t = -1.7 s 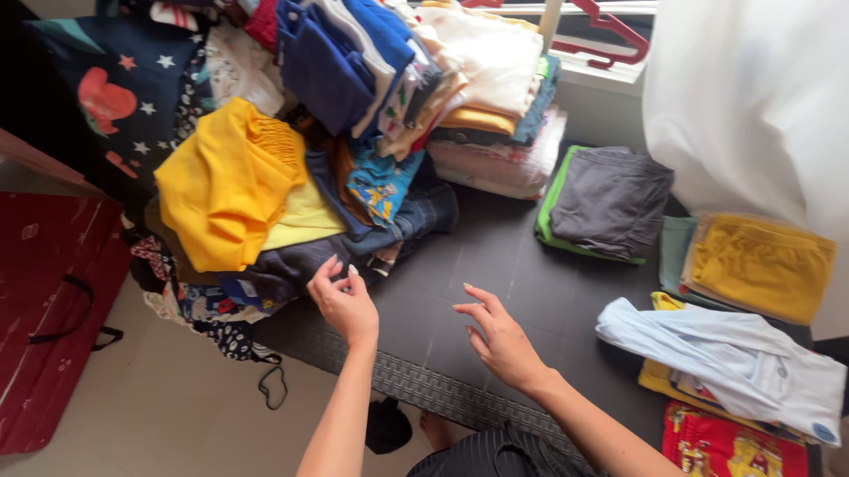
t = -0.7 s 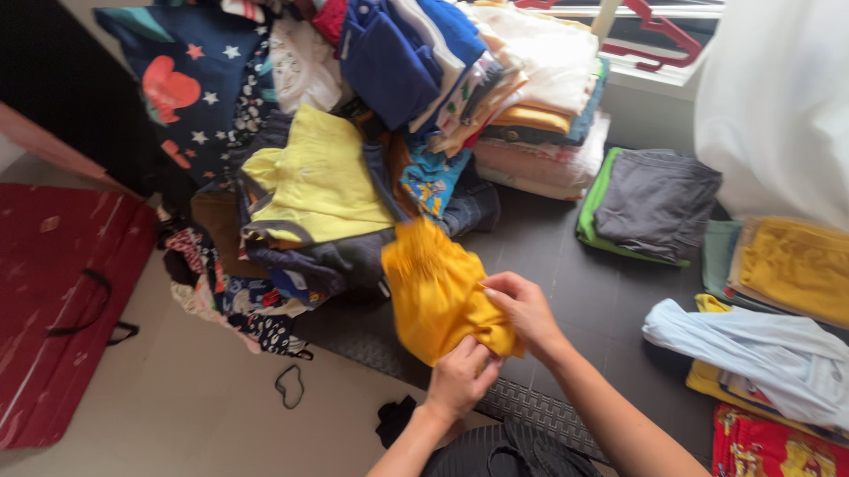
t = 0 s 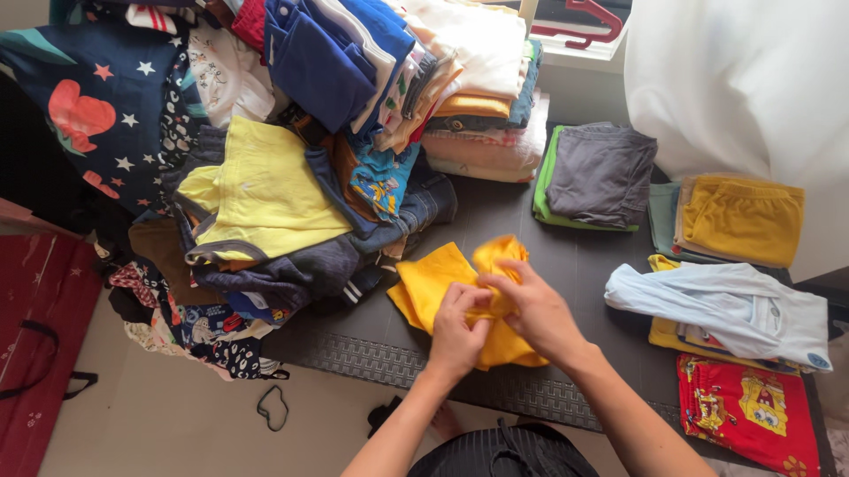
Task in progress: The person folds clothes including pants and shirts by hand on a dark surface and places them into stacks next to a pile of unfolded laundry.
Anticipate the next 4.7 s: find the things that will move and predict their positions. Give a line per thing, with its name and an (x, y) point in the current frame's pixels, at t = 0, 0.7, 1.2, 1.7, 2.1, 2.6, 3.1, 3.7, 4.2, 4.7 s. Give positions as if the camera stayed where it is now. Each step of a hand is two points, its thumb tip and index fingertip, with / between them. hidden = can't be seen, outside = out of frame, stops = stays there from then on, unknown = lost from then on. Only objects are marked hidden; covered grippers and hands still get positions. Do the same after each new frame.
bright yellow pants: (467, 302) (539, 279) (486, 306) (500, 309) (511, 325) (517, 346) (517, 312) (509, 314) (510, 305) (527, 315)
left hand: (480, 316)/(484, 292) (403, 290)/(410, 272) (414, 351)/(414, 320) (536, 375)/(517, 348) (460, 383)/(466, 364) (411, 377)/(401, 369) (408, 287)/(395, 270) (519, 410)/(508, 364) (456, 347)/(441, 321) (432, 315)/(408, 305)
right hand: (508, 318)/(486, 280) (700, 235)/(710, 217) (631, 319)/(607, 297) (638, 325)/(631, 311) (664, 332)/(654, 324) (576, 298)/(569, 279) (610, 249)/(613, 225) (600, 373)/(557, 342) (605, 353)/(588, 342) (630, 396)/(591, 360)

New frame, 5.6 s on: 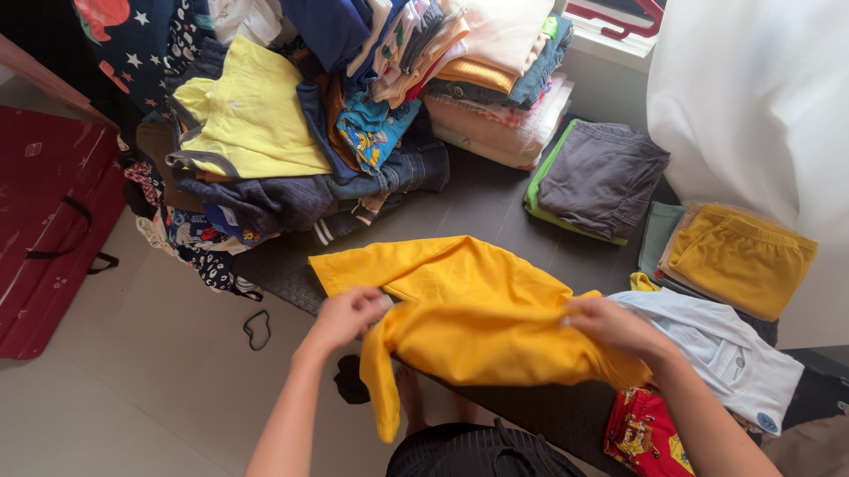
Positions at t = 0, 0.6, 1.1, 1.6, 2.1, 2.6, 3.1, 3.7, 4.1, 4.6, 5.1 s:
bright yellow pants: (471, 315) (480, 310) (472, 313) (466, 311) (455, 296) (444, 304) (436, 302) (443, 260) (438, 253) (438, 259) (432, 256)
left hand: (390, 322)/(386, 311) (347, 309)/(344, 267) (293, 244)/(287, 237) (372, 331)/(377, 324) (339, 260)/(314, 235) (295, 313)/(280, 293) (277, 297)/(264, 304) (295, 272)/(288, 256) (282, 300)/(275, 285) (303, 290)/(286, 293) (282, 285)/(270, 292)
right hand: (564, 321)/(559, 321) (566, 311)/(567, 299) (562, 304)/(564, 293) (566, 329)/(563, 327) (549, 307)/(557, 266) (556, 265)/(561, 244) (575, 281)/(589, 261) (596, 239)/(596, 217) (589, 295)/(583, 281) (547, 258)/(570, 242) (567, 239)/(575, 240)

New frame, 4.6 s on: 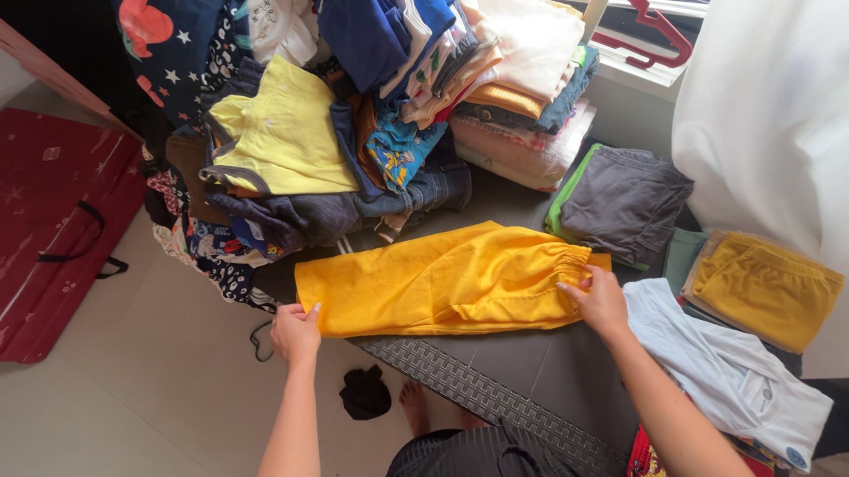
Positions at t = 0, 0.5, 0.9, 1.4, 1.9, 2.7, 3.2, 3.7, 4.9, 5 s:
bright yellow pants: (454, 281) (449, 278) (452, 283) (457, 273) (464, 273) (466, 293) (461, 293) (458, 298) (460, 291) (456, 290)
left hand: (317, 307)/(299, 309) (297, 302)/(284, 307) (296, 292)/(301, 295) (294, 292)/(299, 298) (335, 324)/(326, 338) (279, 301)/(281, 303) (302, 292)/(300, 275) (314, 321)/(315, 304) (317, 313)/(304, 284) (311, 310)/(302, 284)
right hand: (563, 284)/(586, 268) (585, 267)/(592, 267) (602, 250)/(596, 246) (608, 258)/(602, 250) (590, 282)/(601, 279) (629, 285)/(627, 286) (603, 295)/(612, 258) (604, 282)/(601, 266) (513, 301)/(516, 292) (510, 305)/(519, 285)

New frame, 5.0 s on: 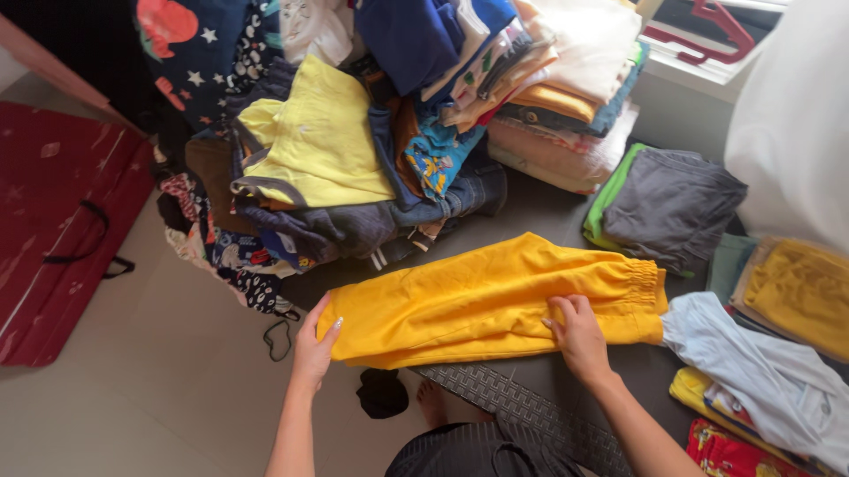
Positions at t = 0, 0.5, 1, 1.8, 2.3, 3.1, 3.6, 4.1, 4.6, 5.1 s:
bright yellow pants: (494, 302) (491, 300) (496, 300) (497, 303) (495, 303) (494, 302) (493, 305) (501, 301) (535, 304) (541, 302)
left hand: (342, 323)/(331, 295) (345, 322)/(330, 289) (352, 316)/(325, 315) (336, 317)/(320, 325) (339, 327)/(323, 319) (362, 316)/(311, 300) (362, 338)/(358, 343) (356, 295)/(350, 295) (487, 302)/(483, 289) (464, 313)/(446, 272)
right hand: (549, 318)/(558, 298) (583, 331)/(585, 324) (634, 327)/(649, 302) (651, 309)/(656, 301) (641, 312)/(674, 299) (527, 305)/(547, 267) (485, 334)/(489, 295) (466, 344)/(472, 302) (505, 303)/(491, 288) (524, 332)/(542, 299)

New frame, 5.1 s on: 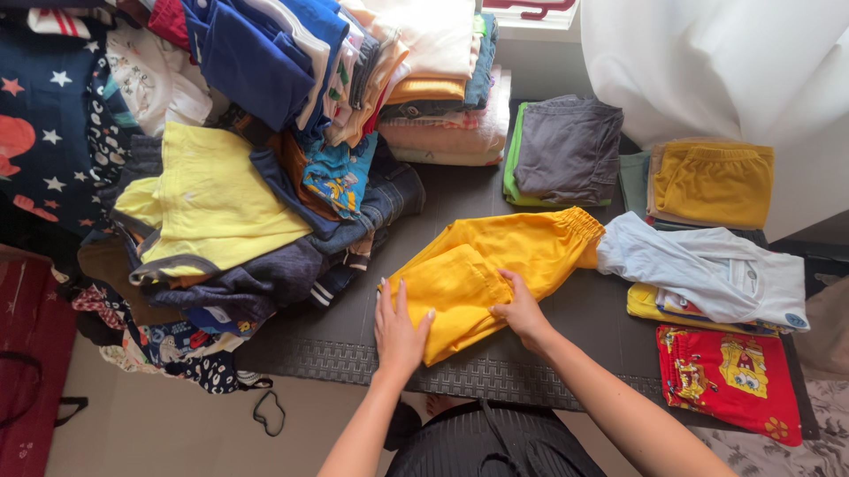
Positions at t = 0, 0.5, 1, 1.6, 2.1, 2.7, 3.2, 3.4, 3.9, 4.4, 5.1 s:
bright yellow pants: (494, 274) (486, 276) (463, 280) (463, 278) (460, 282) (457, 278) (458, 284) (461, 285) (450, 295) (464, 281) (486, 281)
left hand: (428, 311)/(399, 280) (404, 301)/(373, 274) (414, 323)/(403, 295) (448, 342)/(409, 298) (411, 353)/(395, 314) (400, 319)/(348, 311) (403, 376)/(392, 329) (399, 352)/(377, 328) (385, 353)/(351, 330) (464, 313)/(453, 272) (495, 321)/(485, 282)
right hand: (490, 307)/(495, 271) (484, 294)/(489, 255) (446, 314)/(431, 276) (432, 281)/(440, 251) (438, 298)/(453, 257) (379, 308)/(364, 277) (454, 302)/(435, 274) (461, 308)/(447, 278) (436, 338)/(427, 306) (471, 270)/(436, 278) (528, 263)/(531, 250)

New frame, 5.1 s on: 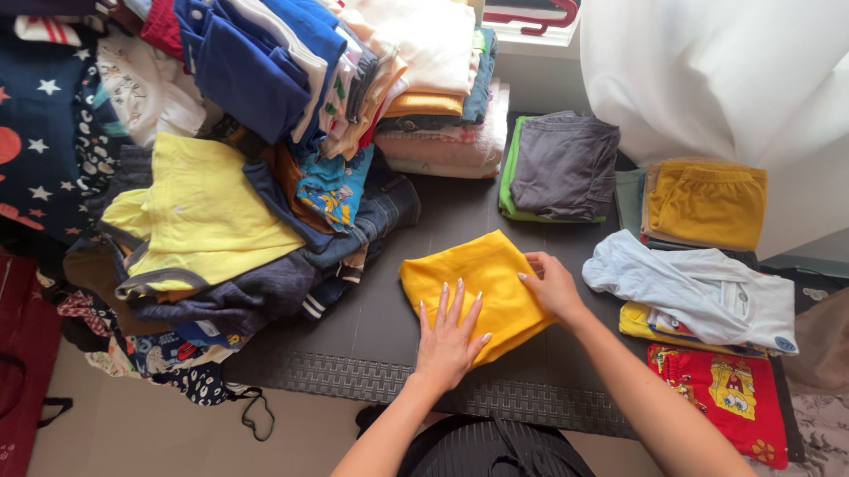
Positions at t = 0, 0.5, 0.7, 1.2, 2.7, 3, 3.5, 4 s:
bright yellow pants: (480, 294) (484, 293) (488, 295) (486, 302) (616, 137) (589, 128) (602, 105) (580, 127)
left hand: (488, 337)/(479, 296) (470, 297)/(448, 249) (460, 299)/(446, 260) (486, 314)/(482, 274) (575, 158)/(561, 134) (544, 151)/(530, 133) (563, 132)/(555, 87) (571, 155)/(565, 120)
right hand: (523, 276)/(527, 262) (525, 298)/(539, 268) (503, 333)/(494, 315) (490, 314)/(497, 277) (626, 179)/(616, 158) (605, 153)/(601, 145) (600, 145)/(632, 104) (578, 143)/(595, 111)

